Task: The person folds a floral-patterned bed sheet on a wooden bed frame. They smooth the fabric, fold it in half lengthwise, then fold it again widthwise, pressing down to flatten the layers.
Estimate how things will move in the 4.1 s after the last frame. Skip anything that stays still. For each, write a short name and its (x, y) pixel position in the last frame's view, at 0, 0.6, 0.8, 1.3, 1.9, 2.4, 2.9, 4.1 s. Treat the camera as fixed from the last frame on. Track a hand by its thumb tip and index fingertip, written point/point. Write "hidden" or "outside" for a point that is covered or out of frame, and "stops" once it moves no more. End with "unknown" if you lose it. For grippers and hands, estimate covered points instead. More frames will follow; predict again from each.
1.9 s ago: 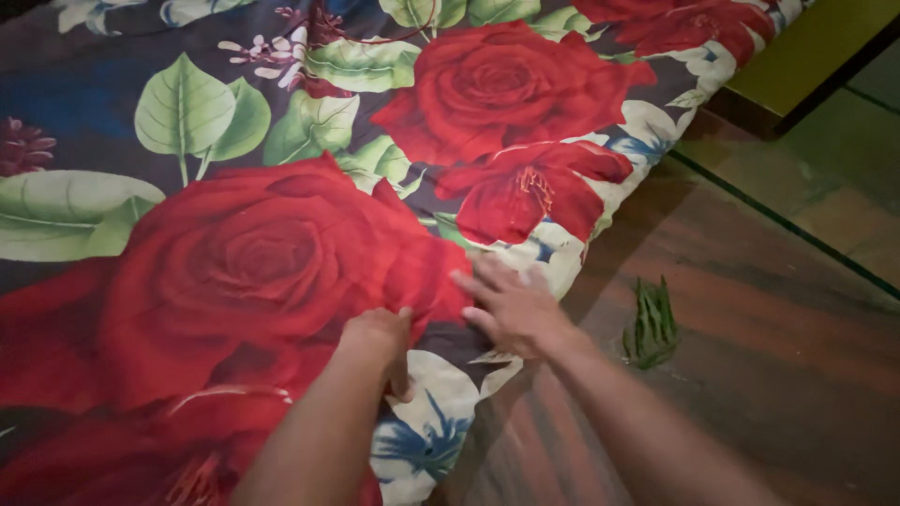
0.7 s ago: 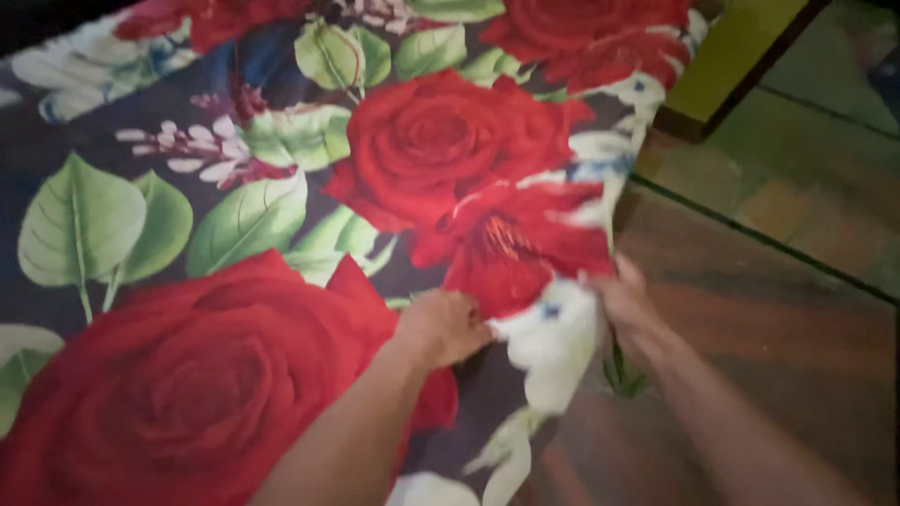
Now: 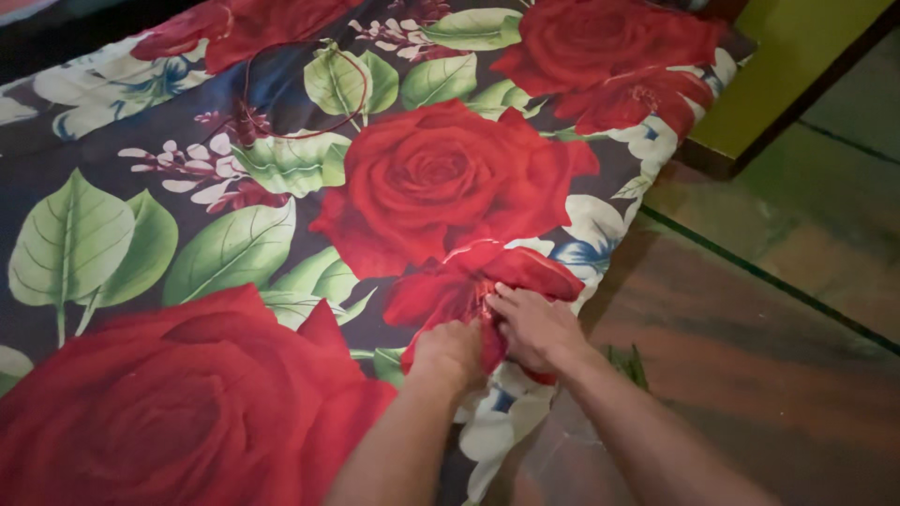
floral bed sheet with red roses: (316, 239) (343, 235) (335, 233) (347, 226) (361, 206) (379, 200) (397, 202) (418, 179)
left hand: (483, 387)/(470, 337) (481, 297)/(462, 282) (540, 307)/(503, 268) (513, 261)/(511, 246) (550, 255)/(544, 239) (578, 240)/(563, 209) (598, 244)/(579, 218) (588, 229)/(559, 195)
right hand: (509, 334)/(496, 300) (572, 236)/(589, 215) (573, 272)/(579, 251) (565, 254)/(605, 243) (561, 207)/(579, 211) (590, 190)/(601, 198) (599, 197)/(604, 196) (560, 208)/(551, 185)

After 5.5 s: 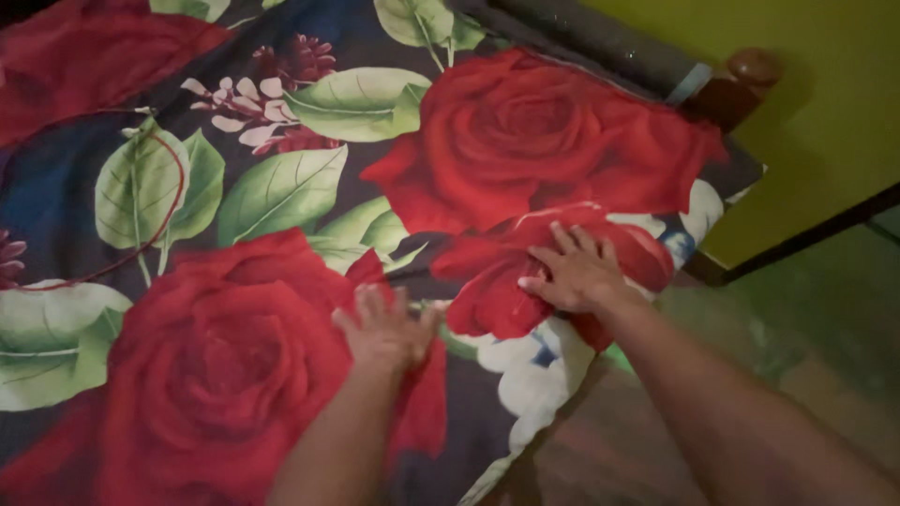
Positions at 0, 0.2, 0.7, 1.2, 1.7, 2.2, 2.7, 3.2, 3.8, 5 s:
floral bed sheet with red roses: (323, 232) (322, 240) (339, 228) (373, 214) (400, 184) (418, 172) (425, 147) (449, 86) (434, 129) (429, 111)
left hand: (437, 306)/(397, 285) (473, 317)/(451, 275) (522, 283)/(494, 242) (467, 256)/(422, 236) (503, 192)/(509, 173) (549, 164)/(563, 139) (555, 122)/(556, 118) (588, 34)/(597, 7) (589, 123)/(581, 95) (509, 74)/(508, 67)
right hand: (524, 289)/(534, 250) (540, 278)/(556, 228) (530, 267)/(529, 225) (573, 228)/(597, 179) (586, 190)/(609, 145) (583, 160)/(591, 148) (594, 142)/(587, 134) (645, 39)/(635, 33) (667, 152)/(674, 158) (576, 150)/(579, 89)

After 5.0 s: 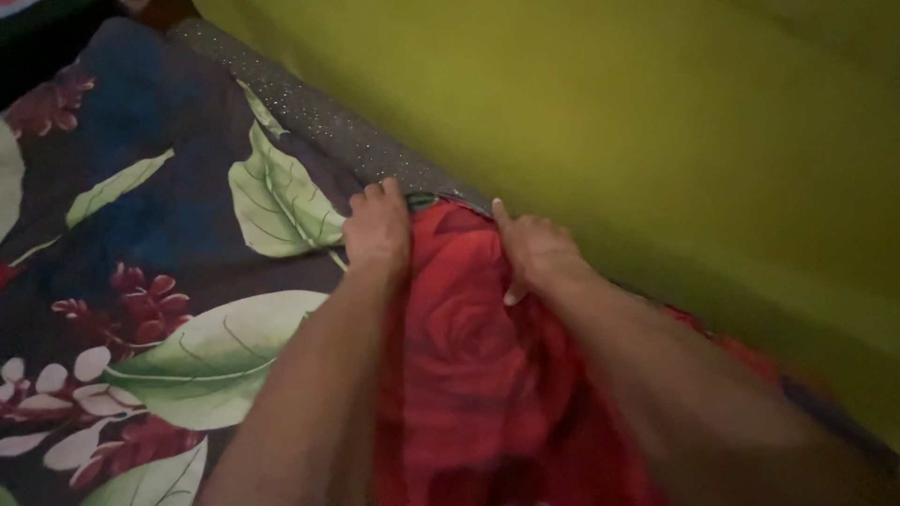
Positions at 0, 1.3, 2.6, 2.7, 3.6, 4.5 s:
floral bed sheet with red roses: (274, 323) (230, 312) (344, 309) (327, 299) (351, 296) (293, 295)
left hand: (391, 201)/(388, 186) (366, 233)/(370, 219) (377, 176)/(360, 169) (372, 180)/(363, 154) (377, 135)/(377, 130) (446, 191)/(426, 157)
right hand: (511, 307)/(498, 198) (502, 304)/(503, 216) (481, 291)/(499, 232) (479, 287)/(492, 229) (476, 188)/(489, 191) (545, 255)/(572, 234)

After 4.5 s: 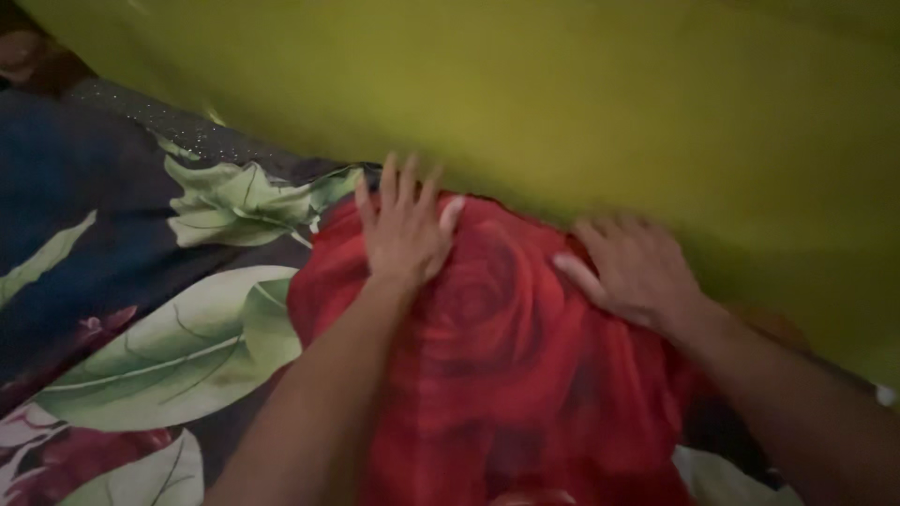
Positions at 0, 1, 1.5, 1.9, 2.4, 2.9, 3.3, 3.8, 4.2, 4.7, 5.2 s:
floral bed sheet with red roses: (316, 309) (356, 335) (290, 317) (278, 302) (157, 292) (153, 276) (131, 288) (123, 309) (119, 307) (119, 291) (244, 291)
left hand: (459, 187)/(434, 154) (396, 180)/(393, 160) (291, 182)/(286, 134) (281, 167)/(293, 156) (265, 158)/(270, 152) (264, 161)/(270, 148) (261, 152)/(271, 137) (273, 150)/(277, 139) (274, 154)/(279, 141) (276, 169)/(279, 164) (273, 171)/(280, 169)
right hand: (568, 241)/(593, 218) (391, 218)/(415, 172) (391, 204)/(422, 173) (306, 183)/(321, 144) (305, 150)/(327, 153) (301, 153)/(319, 157) (305, 152)/(321, 164) (290, 148)/(305, 147) (290, 161)/(292, 150) (295, 170)/(301, 161) (296, 187)/(338, 192)

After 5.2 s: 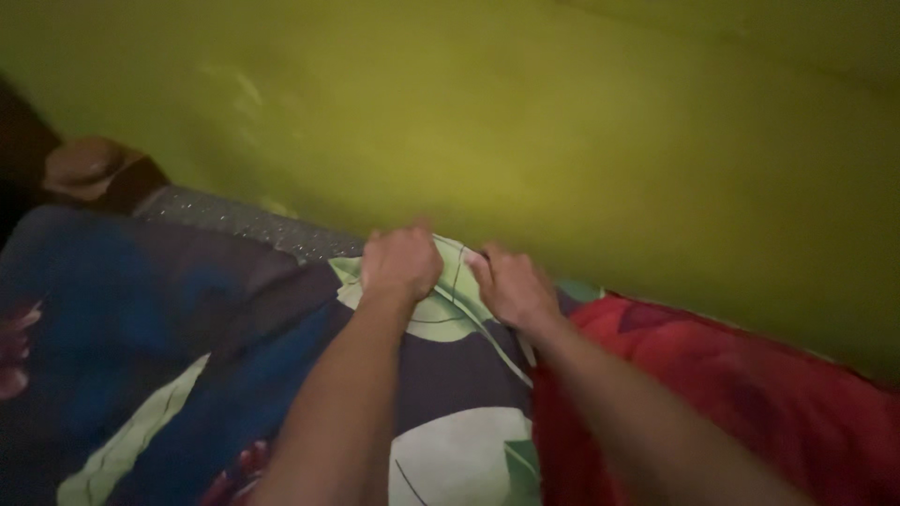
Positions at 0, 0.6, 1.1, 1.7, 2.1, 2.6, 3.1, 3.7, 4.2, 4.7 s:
floral bed sheet with red roses: (415, 379) (425, 377) (436, 368) (415, 360) (344, 341) (323, 331) (329, 339) (347, 345) (353, 348) (347, 341)
left hand: (425, 248)/(421, 245) (428, 241)/(421, 241) (442, 226)/(428, 230) (467, 221)/(442, 243) (327, 234)/(323, 196) (327, 241)/(308, 221) (298, 246)/(275, 212) (306, 228)/(298, 208) (305, 197)/(282, 204) (308, 224)/(279, 192)
right hand: (467, 258)/(488, 257) (464, 267)/(486, 269) (470, 254)/(483, 254) (476, 239)/(496, 287) (404, 233)/(424, 223) (328, 267)/(372, 230) (338, 261)/(379, 240) (352, 235)/(375, 245) (339, 242)/(377, 250) (338, 233)/(382, 248)

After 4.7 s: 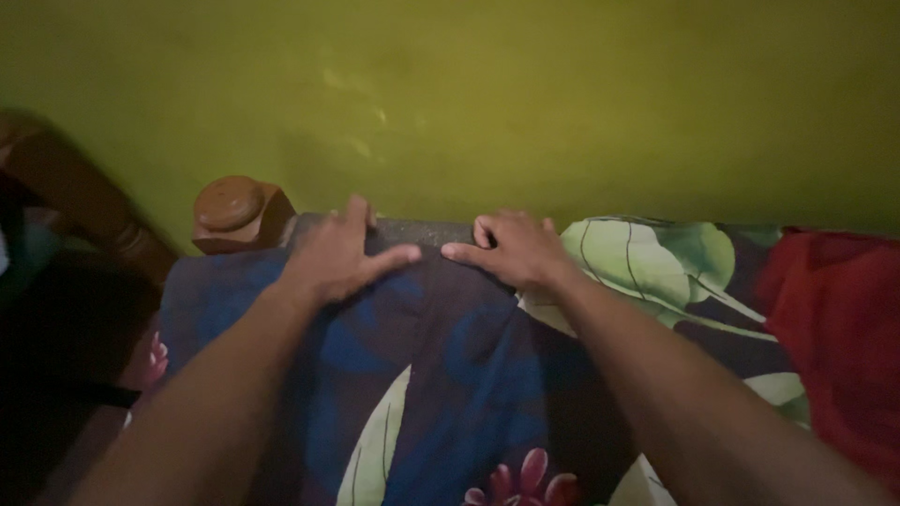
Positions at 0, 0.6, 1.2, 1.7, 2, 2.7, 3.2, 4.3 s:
floral bed sheet with red roses: (485, 365) (488, 366) (492, 363) (492, 399) (490, 416) (437, 374) (422, 410) (500, 374)
left hand: (419, 251)/(366, 218) (427, 277)/(390, 217) (429, 268)/(388, 225) (403, 305)/(379, 247) (370, 315)/(345, 257) (372, 221)/(357, 170) (350, 251)/(333, 220) (460, 247)/(445, 238)
right hand: (445, 251)/(488, 255) (446, 252)/(489, 258) (443, 244)/(481, 250) (451, 262)/(490, 270) (451, 290)/(497, 268) (526, 201)/(530, 182) (419, 290)/(425, 236) (627, 225)/(649, 238)

